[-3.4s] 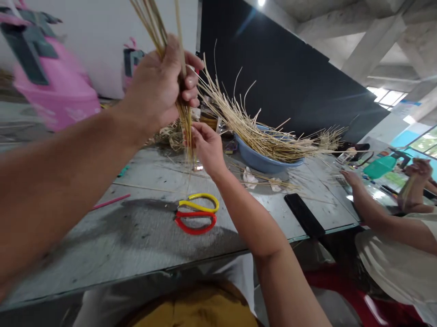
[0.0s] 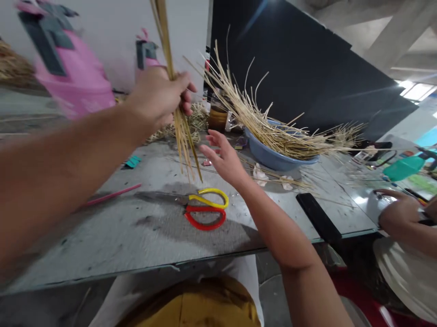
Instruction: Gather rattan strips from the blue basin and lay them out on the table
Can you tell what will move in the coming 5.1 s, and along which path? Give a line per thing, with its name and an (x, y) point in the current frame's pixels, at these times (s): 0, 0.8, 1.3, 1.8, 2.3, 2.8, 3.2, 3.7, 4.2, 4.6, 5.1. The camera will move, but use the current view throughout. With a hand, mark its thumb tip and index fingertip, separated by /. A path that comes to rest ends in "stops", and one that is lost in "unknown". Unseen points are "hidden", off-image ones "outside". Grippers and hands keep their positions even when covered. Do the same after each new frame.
bundle of rattan strips: (172, 77) (175, 94) (164, 101) (168, 121) (197, 135) (193, 145) (192, 146) (191, 152) (188, 153) stops
left hand: (188, 74)/(192, 87) (195, 101)/(195, 106) (184, 102)/(187, 113) (180, 129)/(182, 127) (199, 159)/(194, 163) (200, 159)/(194, 161) (202, 163)/(196, 163) stops
right hand: (197, 146)/(204, 133) (168, 139)/(172, 143) (160, 148)/(169, 156) (168, 156)/(174, 171) (191, 148)/(196, 152) (195, 148)/(201, 156) (196, 143)/(203, 150) (202, 144)/(203, 147) (202, 146)/(206, 144) (199, 146)/(201, 146) (201, 146)/(202, 145)

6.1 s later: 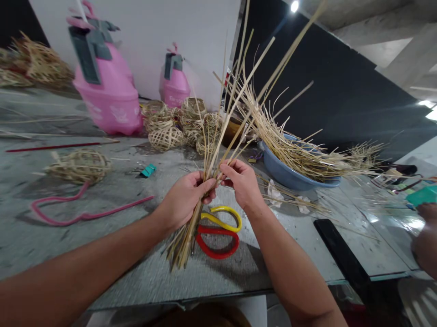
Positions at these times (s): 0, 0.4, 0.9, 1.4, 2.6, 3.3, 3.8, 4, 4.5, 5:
bundle of rattan strips: (209, 170) (207, 168) (208, 170) (206, 166) (207, 166) (210, 167) (214, 167) (214, 169) (216, 169) (219, 170)
left hand: (222, 180)/(214, 186) (218, 178)/(215, 183) (223, 182)/(217, 184) (214, 173)/(213, 177) (217, 176)/(215, 178) (222, 178)/(215, 184) (221, 179)/(218, 185) (220, 177)/(218, 183) (226, 182)/(220, 186) (219, 177)/(220, 183)

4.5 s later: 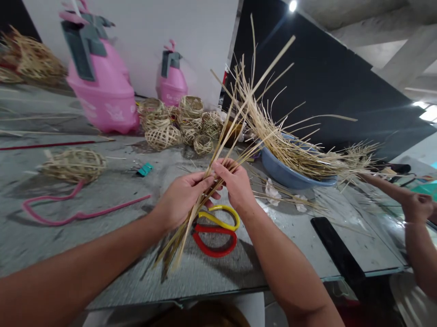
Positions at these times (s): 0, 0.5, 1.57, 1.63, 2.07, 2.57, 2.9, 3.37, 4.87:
bundle of rattan strips: (214, 168) (216, 168) (219, 169) (219, 169) (220, 168) (223, 168) (219, 168) (207, 170) (196, 172)
left hand: (223, 181)/(217, 185) (217, 176)/(218, 182) (218, 179)/(220, 183) (220, 179)/(220, 184) (219, 173)/(218, 182) (226, 180)/(216, 194) (227, 189)/(218, 198) (224, 180)/(218, 185) (220, 183)/(211, 185)

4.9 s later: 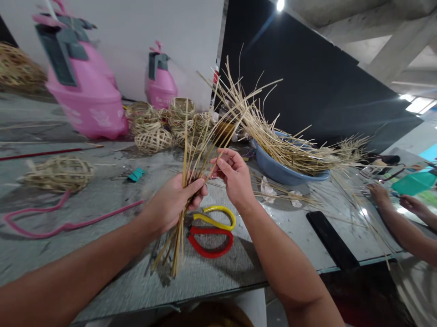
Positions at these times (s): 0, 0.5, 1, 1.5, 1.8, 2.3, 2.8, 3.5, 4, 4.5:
bundle of rattan strips: (188, 174) (185, 172) (179, 170) (154, 160) (156, 160) (168, 164) (180, 174) (182, 178) (182, 176) (177, 175)
long straight rattan strip: (220, 156) (228, 150) (243, 148) (253, 148) (250, 150) (243, 152) (237, 154) (240, 152) (225, 157) (238, 156)
left hand: (213, 184)/(203, 186) (208, 177)/(204, 180) (207, 175)/(199, 173) (182, 163)/(182, 161) (183, 164)/(185, 161) (196, 171)/(196, 169) (209, 181)/(205, 181) (210, 189)/(202, 181) (210, 188)/(202, 181) (204, 175)/(201, 178)
right hand: (215, 158)/(218, 153) (218, 158)/(223, 154) (230, 153)/(237, 151) (250, 146)/(256, 144) (248, 145)/(254, 144) (241, 148)/(247, 146) (231, 153)/(236, 152) (234, 151)/(236, 153) (217, 160)/(220, 157) (236, 148)/(239, 152)

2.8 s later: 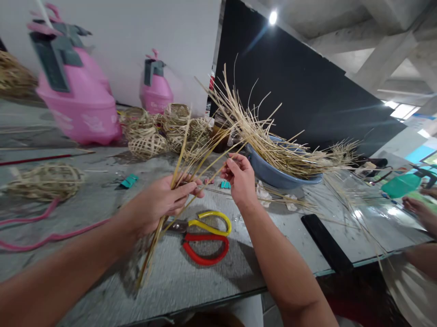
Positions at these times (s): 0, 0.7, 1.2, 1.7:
long straight rattan strip: (232, 159) (235, 157) (220, 162) (233, 161)
right hand: (226, 159)/(231, 157) (229, 157)/(231, 158) (213, 165)/(216, 163) (231, 154)/(234, 158)

